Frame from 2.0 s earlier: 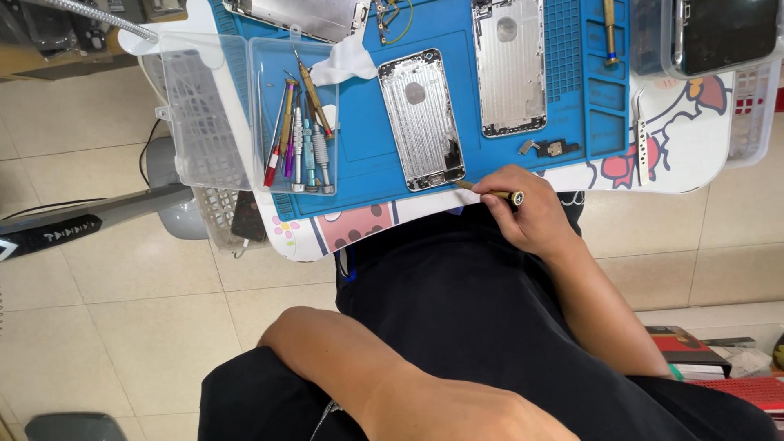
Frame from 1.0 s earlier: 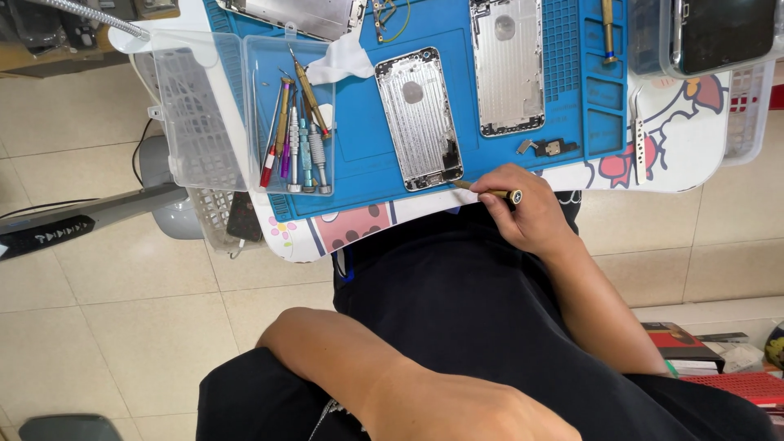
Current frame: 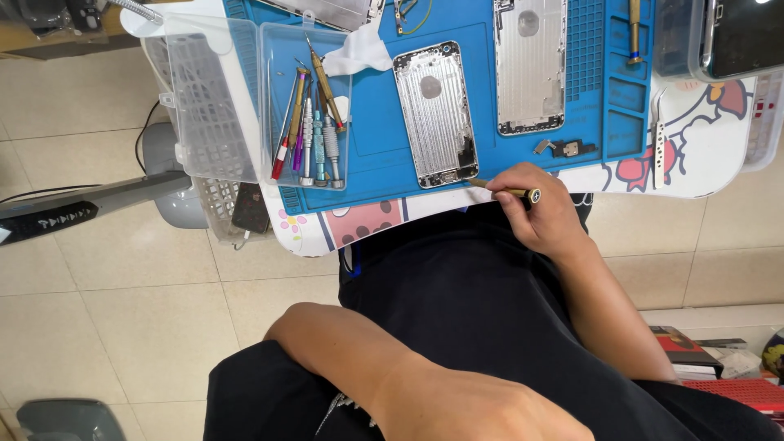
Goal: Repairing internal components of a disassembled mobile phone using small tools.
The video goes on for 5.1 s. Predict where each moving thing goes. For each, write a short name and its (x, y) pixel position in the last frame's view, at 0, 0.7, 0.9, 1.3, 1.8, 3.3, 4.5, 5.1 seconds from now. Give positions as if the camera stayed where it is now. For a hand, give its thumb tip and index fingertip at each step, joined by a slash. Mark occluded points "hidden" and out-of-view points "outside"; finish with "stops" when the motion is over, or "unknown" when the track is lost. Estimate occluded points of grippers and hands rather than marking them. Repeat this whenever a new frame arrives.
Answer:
gold precision screwdriver: (506, 189) (508, 188) (508, 184) (509, 177) (507, 173) (500, 174) stops
left hand: outside (465, 217)/(459, 188) (452, 203)/(442, 163) (445, 194)/(442, 158) stops
right hand: (498, 192)/(497, 185) (500, 190)/(496, 183) (499, 184)/(497, 179) (505, 184)/(499, 171) (502, 179)/(497, 169) (488, 175)/(485, 170) stops

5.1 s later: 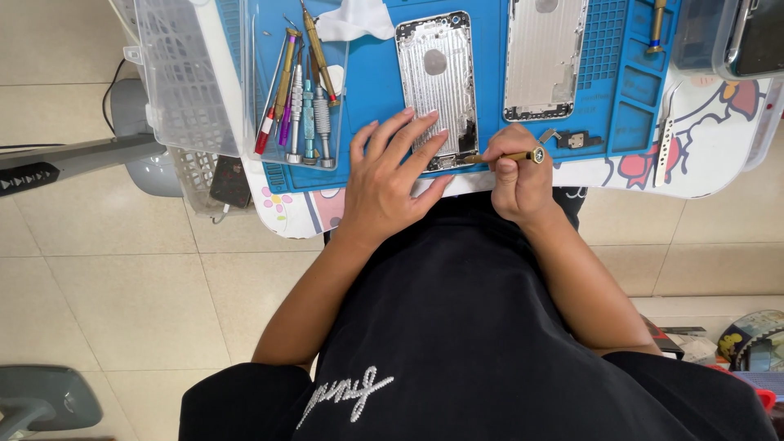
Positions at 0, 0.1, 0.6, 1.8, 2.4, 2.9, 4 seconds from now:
gold precision screwdriver: (503, 157) (502, 158) (494, 163) (502, 158) (481, 176) (468, 175) (479, 171)
right hand: (498, 160)/(492, 151) (497, 161)/(489, 152) (480, 162)/(482, 156) (493, 160)/(490, 153) (463, 179)/(471, 168) (457, 181)/(478, 174) (473, 179)/(457, 143)

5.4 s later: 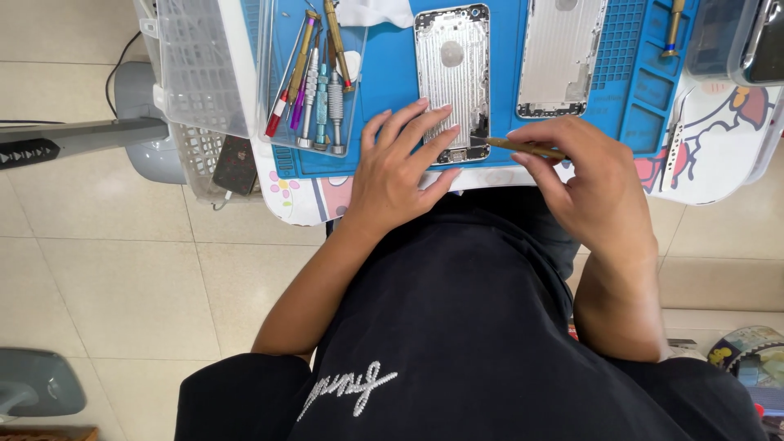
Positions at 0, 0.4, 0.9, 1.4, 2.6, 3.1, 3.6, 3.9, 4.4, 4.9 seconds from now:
gold precision screwdriver: (527, 148) (526, 154) (519, 153) (515, 150) (563, 176) (572, 179) (571, 180) (581, 183) (586, 182) (616, 170)
left hand: (454, 173)/(455, 131) (455, 173)/(455, 131) (454, 172)/(454, 131) (454, 171)/(452, 131) (454, 171)/(453, 133) (513, 183)/(517, 138) (525, 183)/(534, 138) (523, 181)/(533, 137) (523, 186)/(535, 138) (524, 184)/(528, 129)
right hand: (517, 154)/(519, 128) (513, 158)/(520, 145) (507, 147)/(508, 145) (502, 146)/(502, 143) (554, 173)/(554, 166) (565, 173)/(567, 170) (565, 174)/(567, 171) (579, 177)/(575, 172) (585, 178)/(579, 169) (612, 187)/(608, 164)

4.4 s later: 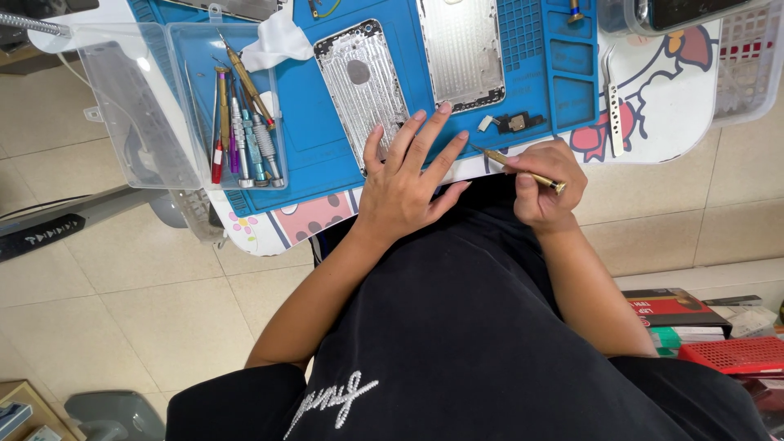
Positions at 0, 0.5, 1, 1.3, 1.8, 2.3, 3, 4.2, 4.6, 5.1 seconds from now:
gold precision screwdriver: (523, 170) (551, 153) (548, 152) (539, 165) (434, 175) (418, 170) (395, 181) (377, 180) (376, 179) (403, 175)
left hand: (469, 183)/(465, 136) (467, 182)/(452, 130) (450, 189)/(433, 138) (400, 184)/(371, 131) (394, 188)/(370, 134) (392, 186)/(371, 134) (390, 185)/(368, 133) (389, 187)/(370, 138) stops
right hand: (519, 167)/(516, 158) (548, 171)/(546, 147) (540, 168)/(538, 146) (542, 180)/(541, 152) (427, 181)/(425, 169) (406, 173)/(408, 164) (383, 186)/(380, 177) (385, 191)/(378, 176) (384, 188)/(369, 169) (401, 180)/(371, 160)

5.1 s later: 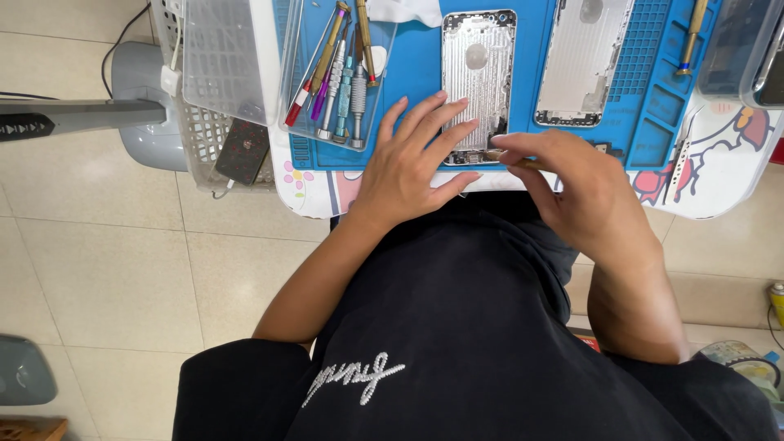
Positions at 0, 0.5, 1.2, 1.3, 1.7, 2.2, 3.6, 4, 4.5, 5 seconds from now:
gold precision screwdriver: (524, 163) (539, 167) (664, 141) (664, 141) (654, 144) (653, 145) (644, 142) (644, 143) (639, 142) (641, 137)
left hand: (475, 177)/(474, 125) (473, 169)/(470, 160) (490, 168)/(486, 162) (515, 170)/(512, 163) (544, 154)/(542, 147) (538, 159)/(540, 145) (527, 176)/(537, 149) (525, 179)/(543, 136) (464, 148)/(459, 143) (464, 152)/(457, 145)
right hand: (514, 169)/(501, 139) (526, 174)/(539, 124) (650, 136)/(688, 134) (653, 135)/(688, 138) (646, 139)/(673, 148) (642, 141)/(673, 149) (633, 139)/(665, 146) (635, 138)/(665, 145) (630, 136)/(659, 143) (637, 134)/(663, 141)

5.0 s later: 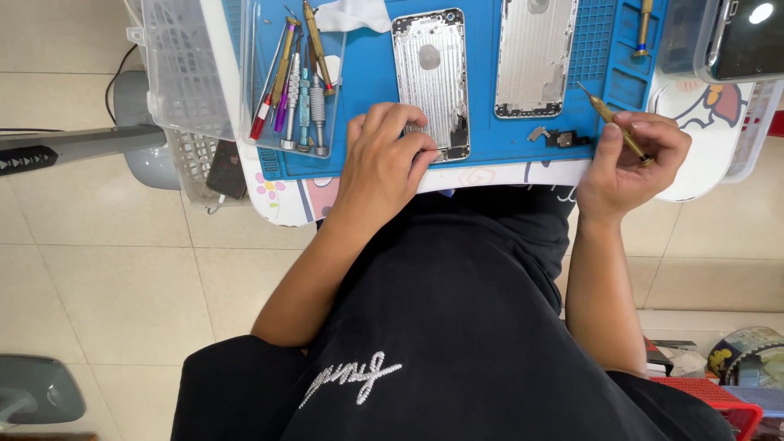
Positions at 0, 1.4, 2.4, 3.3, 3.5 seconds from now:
left hand: (437, 156)/(429, 150) (438, 151)/(432, 147) (427, 174)/(430, 150) (435, 158)/(431, 150) (435, 156)/(434, 149)

